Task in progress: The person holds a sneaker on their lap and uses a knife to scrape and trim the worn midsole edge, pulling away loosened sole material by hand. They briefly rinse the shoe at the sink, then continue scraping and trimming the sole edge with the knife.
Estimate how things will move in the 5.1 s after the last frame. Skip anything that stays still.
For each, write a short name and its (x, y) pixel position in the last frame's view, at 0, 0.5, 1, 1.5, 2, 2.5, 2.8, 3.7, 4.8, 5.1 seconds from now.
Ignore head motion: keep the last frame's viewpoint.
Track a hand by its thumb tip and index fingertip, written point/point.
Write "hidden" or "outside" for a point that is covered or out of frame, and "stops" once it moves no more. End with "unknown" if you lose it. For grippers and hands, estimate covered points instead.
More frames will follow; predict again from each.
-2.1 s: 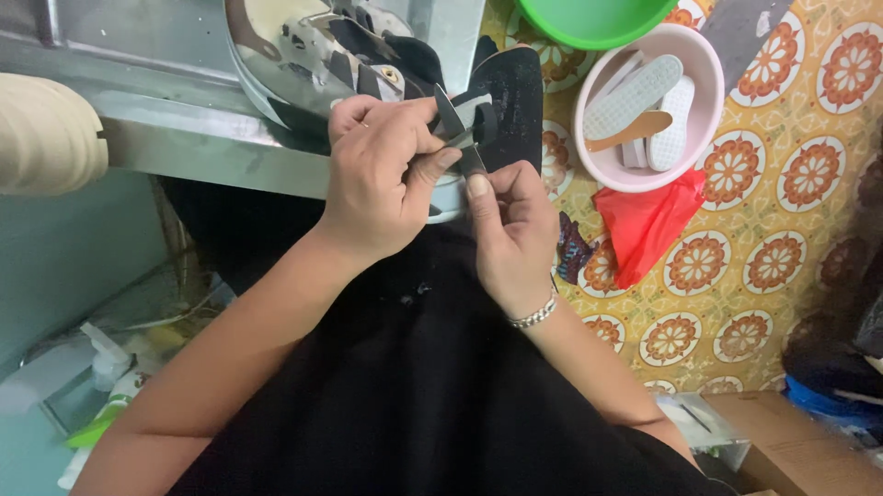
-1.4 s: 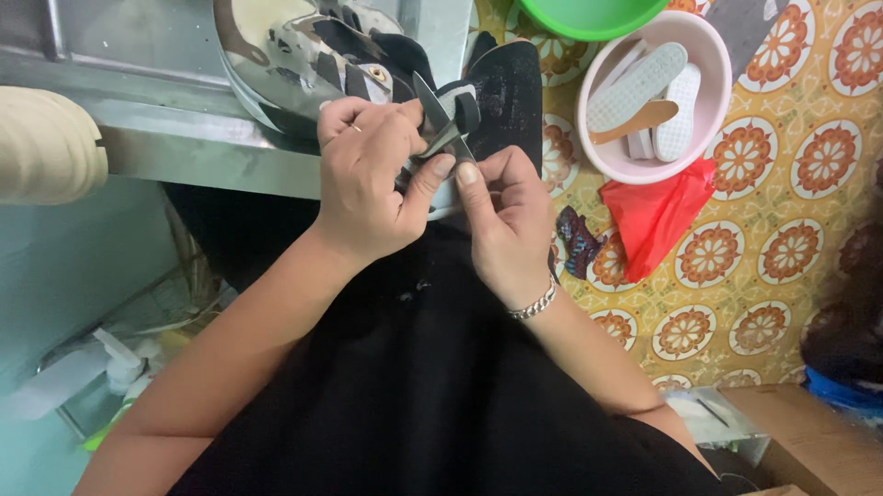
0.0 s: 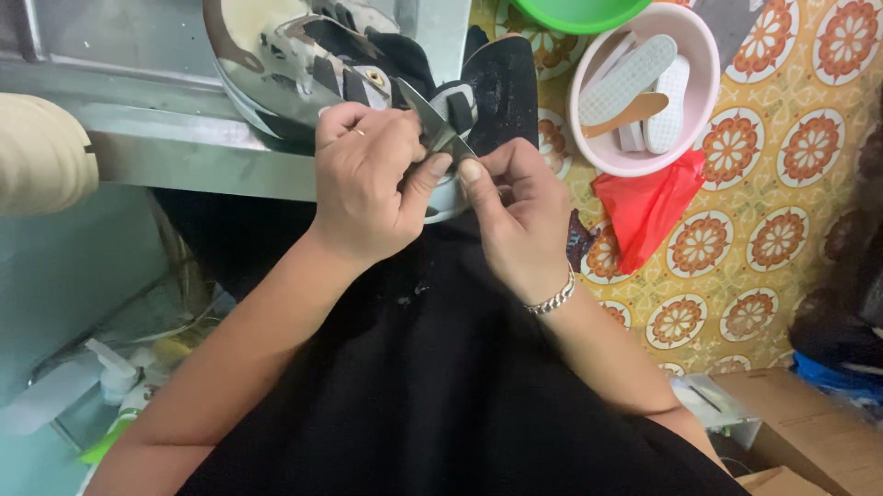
grey, black and beige sneaker: (342, 83) (343, 80) (344, 82) (347, 84) (346, 84) (348, 87) (347, 84) (344, 84) (342, 100) (357, 112)
thin metal knife: (447, 136) (450, 141) (458, 148) (462, 152) (457, 151) (455, 151) (454, 147) (433, 130) (515, 60) (517, 60)
left hand: (448, 152)/(418, 159) (444, 146)/(415, 159) (442, 145)/(420, 155) (440, 149)/(415, 161) (437, 153)/(408, 165) (435, 154)/(409, 170) (432, 147)/(409, 161) (427, 146)/(405, 158) (375, 134)/(408, 124) (219, 119)/(200, 101)
right hand: (468, 163)/(478, 179) (473, 165)/(487, 180) (476, 174)/(488, 186) (483, 178)/(496, 190) (481, 177)/(493, 191) (477, 176)/(492, 194) (473, 176)/(485, 195) (459, 158)/(475, 173) (479, 112)/(468, 93) (482, 115)/(470, 100)

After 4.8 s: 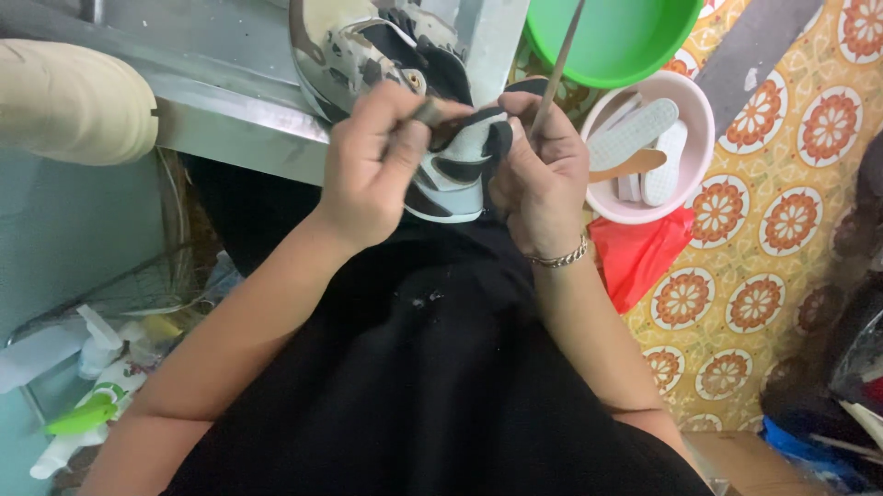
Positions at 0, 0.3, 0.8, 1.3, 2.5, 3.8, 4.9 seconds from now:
grey, black and beige sneaker: (393, 90) (399, 106) (412, 101) (405, 108) outside (417, 196) (429, 172)
thin metal knife: (555, 80) (555, 81) (564, 142) (489, 195) hidden (573, 99) (581, 217)
left hand: (425, 121)/(452, 120) (276, 88)/(260, 69) (489, 198)/(506, 135) (423, 218)/(395, 222) (409, 14)/outside (363, 255)/(356, 178) (466, 279)/(492, 220)
right hand: (514, 122)/(506, 105) (515, 127)/(505, 113) (504, 170)/(511, 163) (445, 233)/(441, 221) (533, 148)/(527, 137) (497, 144)/(521, 125) (490, 279)/(533, 250)

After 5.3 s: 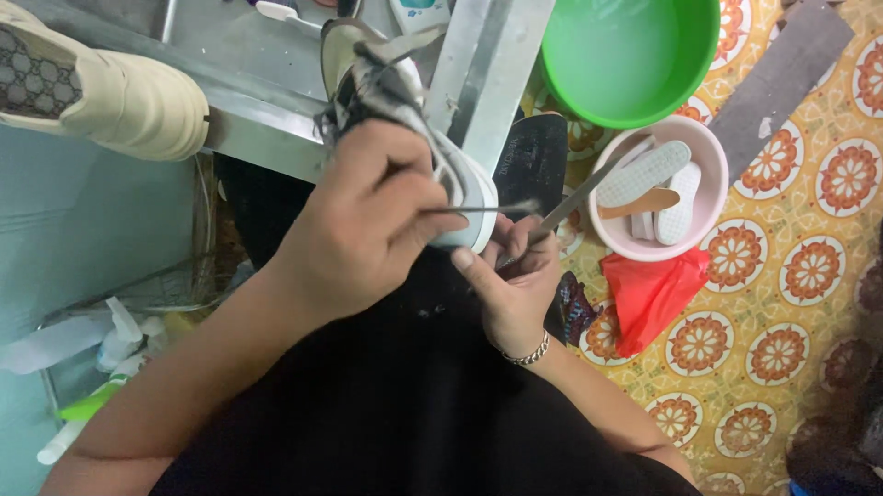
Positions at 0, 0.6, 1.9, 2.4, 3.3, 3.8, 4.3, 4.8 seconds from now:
grey, black and beige sneaker: (400, 131) (425, 189) (415, 244) (416, 244) (417, 267) (419, 275) (427, 275) (437, 269)
thin metal knife: (568, 204) (558, 237) (477, 221) (467, 227) (481, 263) stops
dark strip of shoe material: (476, 209) (431, 136) (466, 140) (474, 153) (485, 180) (495, 185) (505, 180) (500, 177)
left hand: (461, 217)/(425, 207) (449, 158)/(466, 171) (467, 158)/(451, 179) (474, 168)/(448, 172) (488, 195)/(452, 186) (490, 201)/(450, 196) (459, 192)/(452, 188) (499, 193)/(452, 192)
right hand: (457, 256)/(511, 249) (554, 261)/(526, 257) (487, 227)/(510, 205) (477, 230)/(503, 212) (490, 269)/(516, 257) (490, 265)/(515, 256) (487, 261)/(509, 260) (497, 263)/(516, 260)

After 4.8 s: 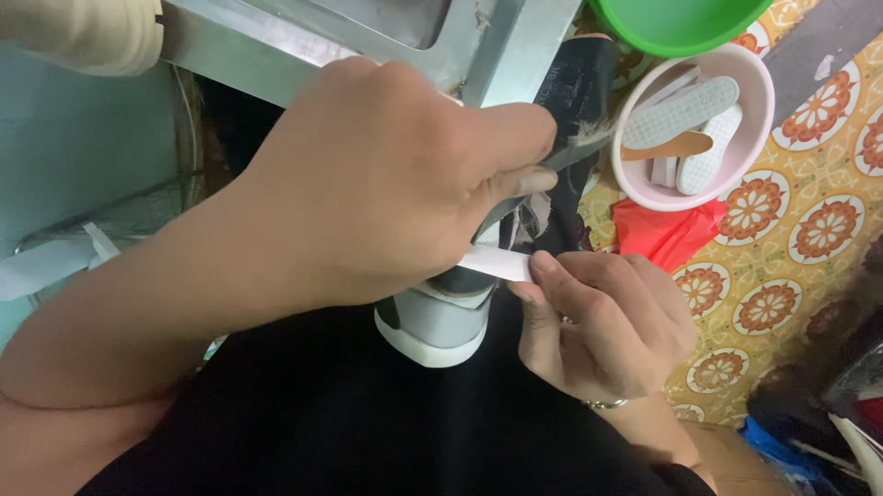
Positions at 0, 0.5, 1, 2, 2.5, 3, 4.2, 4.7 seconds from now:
grey, black and beige sneaker: (444, 289) (451, 289) (456, 287) (461, 278) (464, 269) (466, 270) (447, 270) (450, 266)
dark strip of shoe material: (545, 168) (543, 169) (544, 167) (526, 162) (510, 166) (507, 166) (496, 161) (495, 163)
left hand: (541, 192)/(474, 182) (542, 194)/(482, 183) (534, 193)/(484, 179) (519, 198)/(489, 169) (507, 198)/(498, 162) (504, 196)/(476, 178) (499, 180)/(451, 180) (496, 184)/(453, 183)

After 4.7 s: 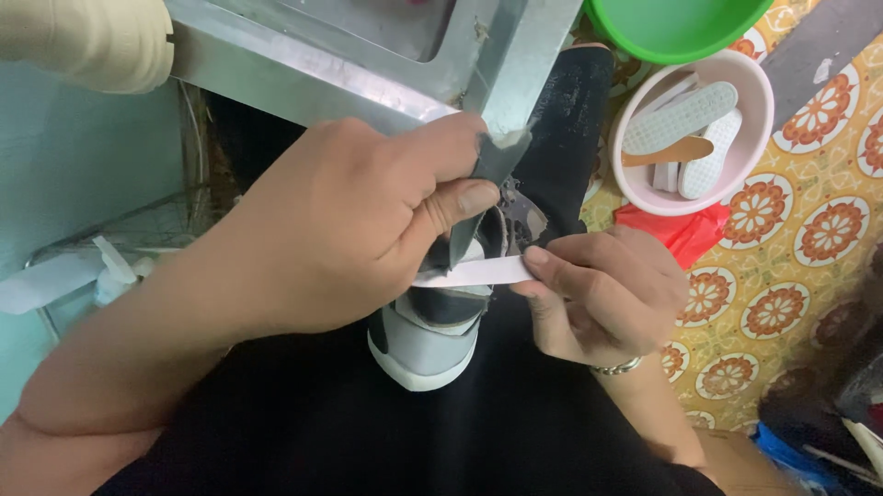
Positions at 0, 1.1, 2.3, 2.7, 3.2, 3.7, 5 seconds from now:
grey, black and beige sneaker: (444, 276) (443, 285) (443, 288) (435, 286) (413, 288) (465, 284) (461, 166)
thin metal knife: (493, 271) (477, 280) (493, 276) (589, 215) (566, 229) (607, 235) (625, 109)
dark strip of shoe material: (486, 176) (484, 182) (473, 180) (464, 168) (420, 64) hidden hidden
left hand: (486, 196)/(446, 195) (485, 205)/(444, 205) (477, 193)/(437, 201) (467, 172)/(454, 179) (415, 74)/(432, 110) (417, 19)/outside (446, 188)/(456, 153)
right hand: (511, 264)/(541, 257) (490, 274)/(518, 261) (505, 274)/(532, 264) (488, 266)/(499, 215) (466, 282)/(461, 250) (523, 301)/(517, 276) (589, 140)/(571, 112)

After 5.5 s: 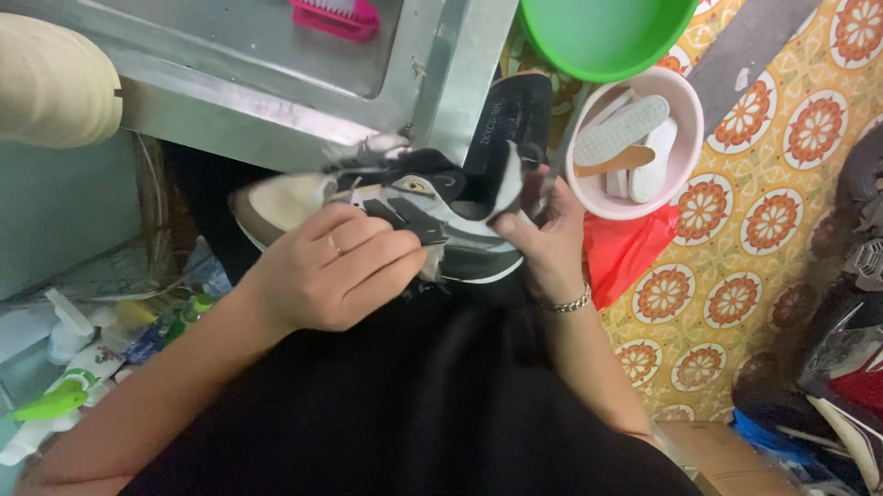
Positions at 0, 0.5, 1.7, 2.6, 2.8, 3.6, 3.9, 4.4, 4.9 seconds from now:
grey, black and beige sneaker: (386, 214) (360, 169) (377, 154) (378, 161) stops
thin metal knife: (542, 190) (486, 168) (504, 175) (484, 213) (480, 202) (476, 208) (480, 219) (474, 222) (484, 228)
left hand: (408, 262)/(417, 249) (397, 181)/(387, 175) (417, 226)/(408, 216) (415, 206)/(412, 216) (413, 205)/(411, 220) (416, 204)/(412, 216) stops
right hand: (496, 213)/(517, 173) (465, 216)/(451, 207) (509, 216)/(511, 197) (526, 218)/(540, 223) (530, 178)/(525, 190) (508, 205)/(517, 213) (511, 226)/(514, 214) (507, 228)/(508, 223) (514, 237)/(525, 238)

